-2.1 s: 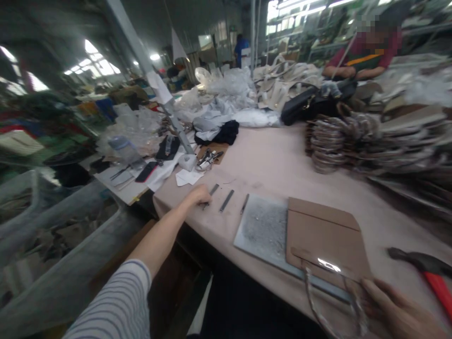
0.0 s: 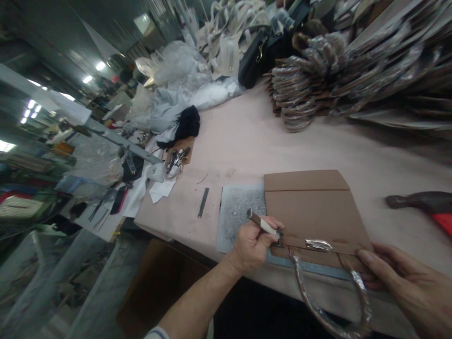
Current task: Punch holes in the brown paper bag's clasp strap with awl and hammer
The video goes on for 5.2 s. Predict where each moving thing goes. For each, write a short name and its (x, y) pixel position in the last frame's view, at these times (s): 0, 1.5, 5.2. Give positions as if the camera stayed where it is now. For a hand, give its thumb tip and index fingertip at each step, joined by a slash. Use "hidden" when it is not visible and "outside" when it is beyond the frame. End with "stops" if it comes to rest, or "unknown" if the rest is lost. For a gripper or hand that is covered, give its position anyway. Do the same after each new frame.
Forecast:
silver two-pronged punch: (263, 224) (274, 233) hidden
left hand: (276, 235)/(277, 229) (284, 244)/(284, 238) unknown

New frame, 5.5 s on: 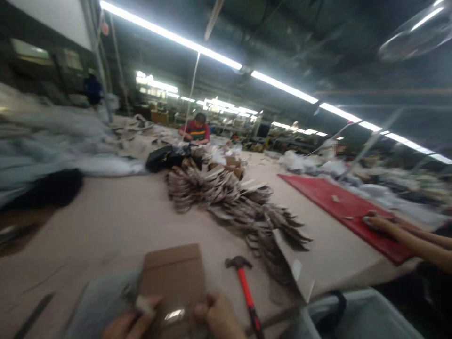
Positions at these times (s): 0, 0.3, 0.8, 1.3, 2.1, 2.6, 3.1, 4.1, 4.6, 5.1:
red-handled claw hammer: (245, 285) (245, 285) (245, 285) (245, 285) (245, 285) (245, 285) (245, 285) (244, 285) (247, 276) (251, 266)
silver two-pronged punch: (143, 305) (140, 295) (162, 284) (177, 282) (180, 282) (182, 284) (185, 286) (192, 292) (191, 296) (194, 291)
left hand: (162, 271)/(160, 261) (153, 300)/(158, 292) (174, 293)/(177, 285) (185, 297)/(188, 290) (186, 295)/(189, 287) (187, 299)/(191, 290) (189, 300)/(192, 294) (194, 305)/(193, 304) (193, 305)/(192, 307) (194, 305)/(192, 310)
right hand: (208, 282)/(212, 278) (194, 296)/(199, 282) (193, 312)/(195, 287) (198, 317)/(198, 306) (199, 316)/(200, 305) (199, 318)/(199, 304) (205, 320)/(204, 309) (238, 293)/(242, 304) unknown

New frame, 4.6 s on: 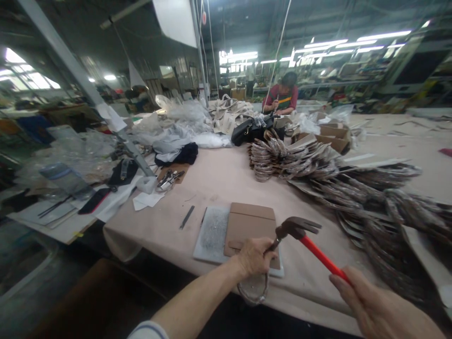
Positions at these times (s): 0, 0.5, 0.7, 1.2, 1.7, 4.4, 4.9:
red-handled claw hammer: (340, 259) (348, 246) (331, 255) (277, 223) stops
silver two-pronged punch: (273, 245) (276, 243) (275, 245) (273, 243) (201, 202) (197, 211) (197, 211)
left hand: (273, 253)/(272, 254) (274, 253)/(272, 255) (274, 254)/(273, 255) (275, 248)/(277, 248) (200, 210)/(196, 214) (202, 220)/(207, 216) (185, 214)/(183, 213)

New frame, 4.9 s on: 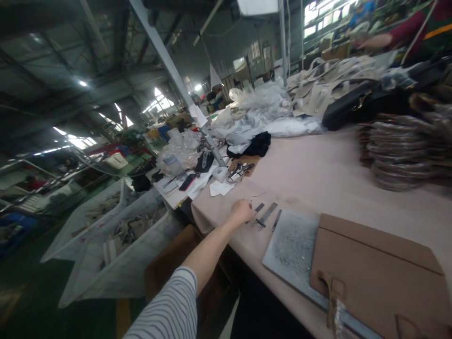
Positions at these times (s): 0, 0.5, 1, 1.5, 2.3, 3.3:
dark flat metal punch: (258, 209) (253, 208) (279, 229) (350, 275) (354, 278) (360, 282)
left hand: (254, 214)/(251, 212) (253, 216)/(251, 217) (284, 236)/(281, 230) (354, 292)/(363, 290) (353, 289)/(358, 286) (356, 294)/(363, 293)

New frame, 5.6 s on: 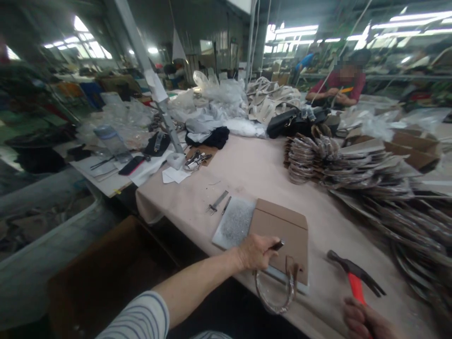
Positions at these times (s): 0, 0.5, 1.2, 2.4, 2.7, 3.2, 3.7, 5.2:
red-handled claw hammer: (357, 290) (362, 289) (368, 288) (366, 291) (366, 291) (366, 291) (366, 291) hidden
dark flat metal punch: (277, 246) (278, 246) (275, 246) (267, 238) (274, 245) (276, 244) (279, 246) (283, 248)
left hand: (276, 254)/(281, 247) (276, 254)/(281, 247) (279, 255)/(279, 251) (275, 244)/(276, 245) (281, 250)/(281, 252) (282, 249)/(283, 251) (284, 251)/(283, 251) (283, 255)/(282, 253)

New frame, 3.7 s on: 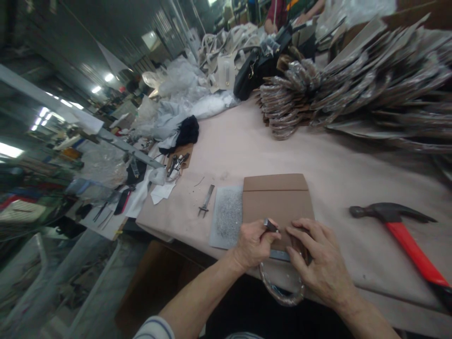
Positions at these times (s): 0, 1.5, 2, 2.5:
red-handled claw hammer: (405, 242) hidden hidden (374, 233)

